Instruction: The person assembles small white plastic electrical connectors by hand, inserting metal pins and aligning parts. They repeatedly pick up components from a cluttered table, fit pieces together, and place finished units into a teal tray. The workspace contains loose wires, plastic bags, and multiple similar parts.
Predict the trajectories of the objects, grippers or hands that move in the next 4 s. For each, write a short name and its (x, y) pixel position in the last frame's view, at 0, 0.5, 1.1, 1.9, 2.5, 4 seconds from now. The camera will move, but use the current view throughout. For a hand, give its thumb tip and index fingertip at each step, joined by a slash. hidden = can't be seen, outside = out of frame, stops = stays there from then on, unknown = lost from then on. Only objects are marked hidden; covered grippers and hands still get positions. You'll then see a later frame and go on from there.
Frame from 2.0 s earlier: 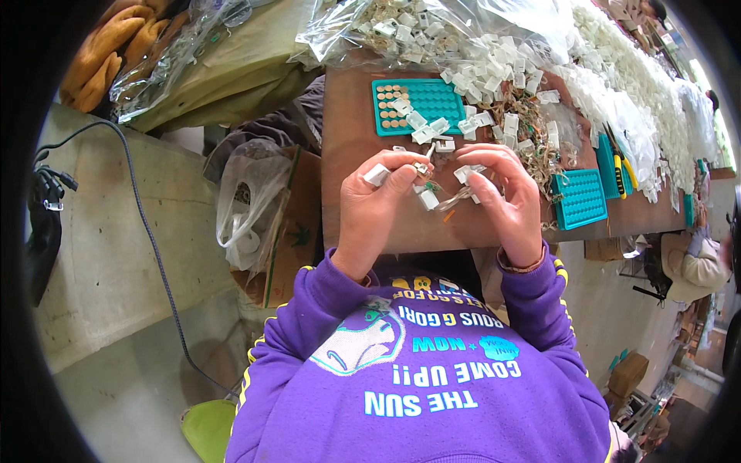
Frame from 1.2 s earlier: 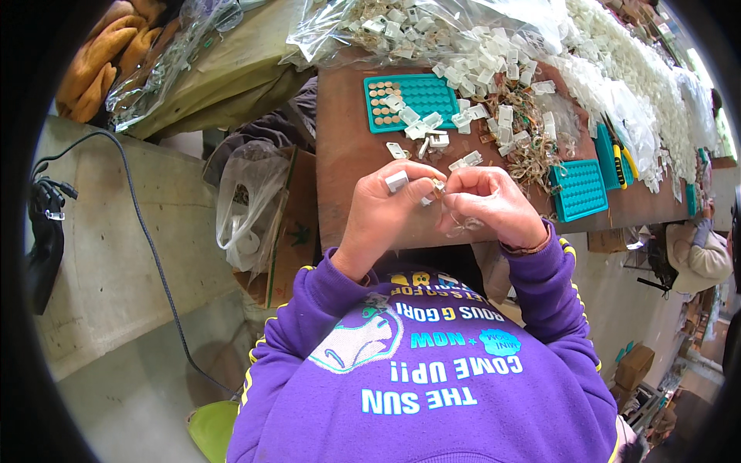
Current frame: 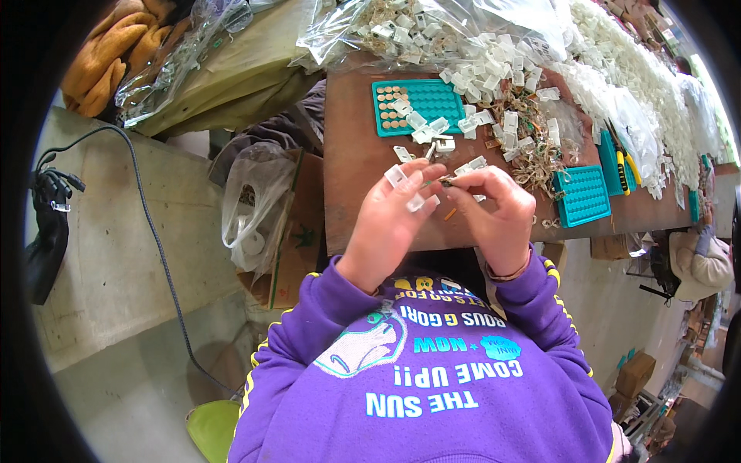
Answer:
white hinged plastic battery case: (404, 188) (414, 180) (435, 197) (418, 189) (387, 162) (379, 147)
coiled LED wire with small circuit board: (448, 183) (450, 220) (441, 261) (421, 225) (407, 200) (398, 195)
left hand: (417, 179)/(427, 166) (414, 190)/(415, 169) (430, 219)/(422, 203) (408, 194)/(399, 186) (374, 168)/(385, 167) (364, 157)/(373, 150)
right hand: (450, 191)/(457, 179) (442, 191)/(438, 183) (438, 224)/(443, 213) (437, 204)/(438, 200) (418, 203)/(418, 189) (404, 87)/(400, 83)

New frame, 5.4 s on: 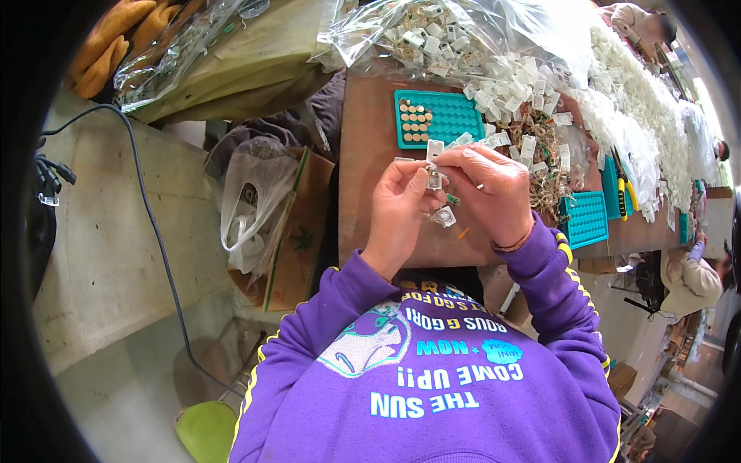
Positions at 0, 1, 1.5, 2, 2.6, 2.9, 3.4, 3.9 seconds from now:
white hinged plastic battery case: (434, 166) (421, 158) (424, 157) (429, 161) (445, 183) (436, 191) stops
small button battery: (434, 177) (422, 172) (425, 175) (433, 184) (443, 194) hidden hidden hidden
small button battery: hidden (421, 108) (422, 160) (426, 168) (444, 186) hidden hidden hidden
left hand: (421, 168)/(427, 165) (405, 161)/(416, 160) (410, 161)/(419, 159) (415, 165)/(420, 163) (427, 175)/(443, 167) (428, 181)/(444, 174) (416, 181)/(439, 174) (420, 180)/(440, 174)
right hand: (444, 172)/(442, 161) (431, 109)/(430, 105) (434, 155)/(438, 149) (436, 174)/(438, 167) (446, 169)/(445, 157) (445, 199)/(441, 178) (451, 207)/(443, 186) (450, 207)/(436, 186)

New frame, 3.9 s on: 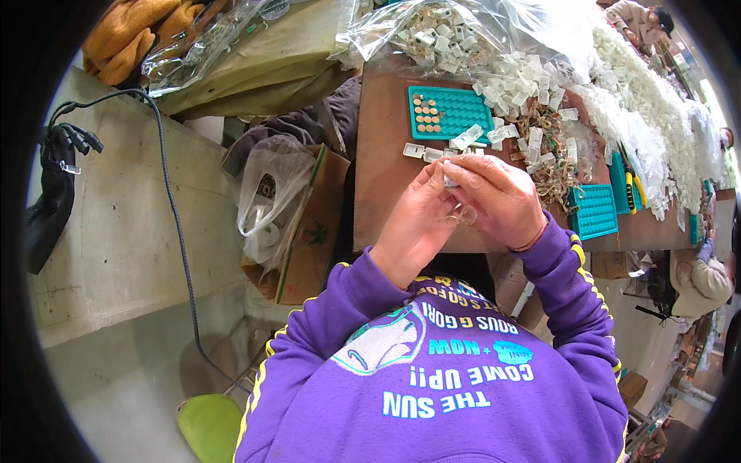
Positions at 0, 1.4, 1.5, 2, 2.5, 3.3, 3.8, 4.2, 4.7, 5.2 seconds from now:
left hand: (432, 165)/(451, 160) (447, 183)/(457, 178) (445, 182)/(457, 176) (429, 177)/(440, 170) (438, 182)/(446, 173) (436, 180)/(443, 171) (434, 181)/(441, 171) (431, 176)/(442, 168) (431, 179)/(445, 171) (434, 178)/(447, 171)
right hand: (461, 191)/(447, 169) (463, 196)/(454, 174) (461, 192)/(457, 172) (512, 189)/(512, 181) (497, 175)/(507, 165) (477, 178)/(474, 184) (466, 180)/(469, 175) (468, 177)/(468, 168) (460, 183)/(462, 178) (465, 183)/(467, 177)

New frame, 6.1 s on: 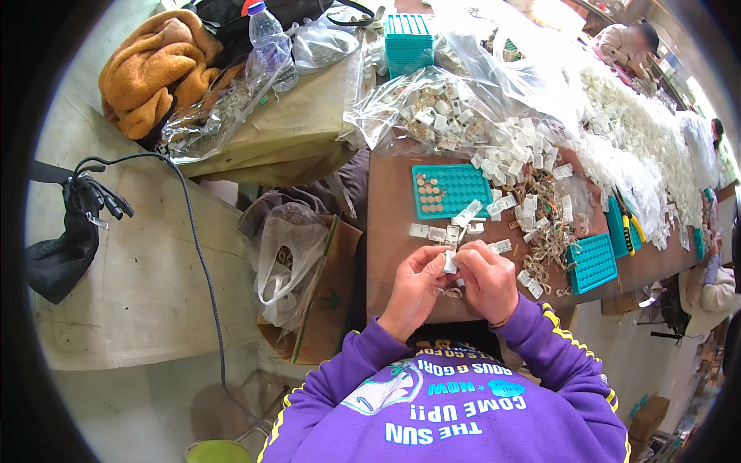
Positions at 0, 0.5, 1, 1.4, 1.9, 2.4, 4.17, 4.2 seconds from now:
white hinged plastic battery case: (467, 213) (467, 213) (472, 208) (463, 186) (416, 256) (436, 254) stops
coiled LED wire with small circuit board: hidden hidden hidden hidden (467, 238) (481, 284) (472, 309) (475, 308)
left hand: (436, 256)/(447, 249) (453, 169)/(470, 136) (464, 217)/(461, 205) (459, 196)/(456, 171) (419, 250)/(413, 252) (438, 243)/(448, 228) (461, 258)/(466, 257) (461, 259)/(466, 257)
right hand: (461, 264)/(460, 261) (496, 272)/(499, 267) (497, 285)/(498, 281) (490, 275)/(491, 268) (491, 245)/(489, 233) (499, 249)/(488, 229) (476, 277)/(477, 268) (477, 278)/(478, 270)

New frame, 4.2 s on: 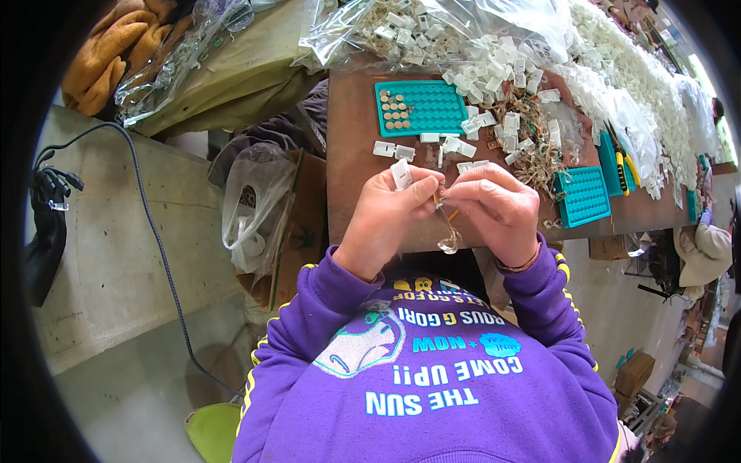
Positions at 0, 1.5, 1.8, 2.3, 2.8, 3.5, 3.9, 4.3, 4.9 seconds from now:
white hinged plastic battery case: (402, 176) (422, 175) (426, 175) (448, 202) (425, 180) (392, 153) (385, 149) (390, 148) (391, 146)
coiled LED wire with small circuit board: (449, 236) (464, 223) (449, 231) (439, 264) (434, 227) (418, 207) (409, 197) stops
left hand: (432, 178)/(438, 177) (426, 193)/(419, 166) (432, 199)/(413, 180) (445, 225)/(435, 205) (425, 191)/(411, 184) (384, 156)/(393, 157) (376, 154)/(385, 153) (379, 152)/(388, 152) (380, 152)/(389, 149)
right hand: (451, 200)/(451, 190) (452, 185)/(440, 183) (441, 194)/(435, 191) (446, 218)/(435, 207) (438, 209)/(437, 206) (436, 181)/(435, 169) (418, 101)/(418, 96) (421, 105)/(423, 99) (418, 114)/(420, 110)

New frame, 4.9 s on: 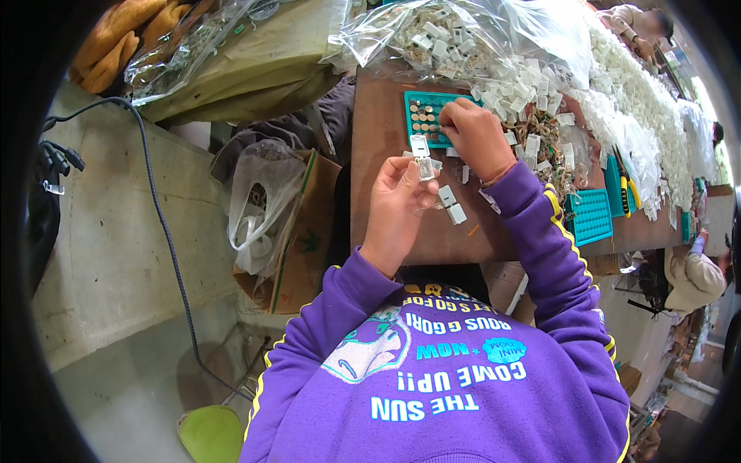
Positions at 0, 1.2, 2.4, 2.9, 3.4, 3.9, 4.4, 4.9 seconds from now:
small button battery: (440, 127) (431, 170) hidden (427, 172) (429, 173) (429, 173) (431, 174) hidden
small button battery: hidden hidden hidden hidden hidden (432, 133) (436, 160) (436, 172)
left hand: (409, 162)/(417, 160) (421, 169)/(423, 166) (409, 163)/(416, 164) (409, 161)/(416, 163) (410, 161)/(417, 163) (411, 161)/(418, 162) (414, 163)/(419, 163) (423, 170)/(426, 167)
right hand: (442, 126)/(444, 123) (440, 171)/(443, 168) (440, 192)/(426, 166) (433, 142)/(427, 133) (437, 140)/(429, 132) (444, 136)/(438, 131) (444, 166)/(442, 159) (448, 176)/(447, 169)

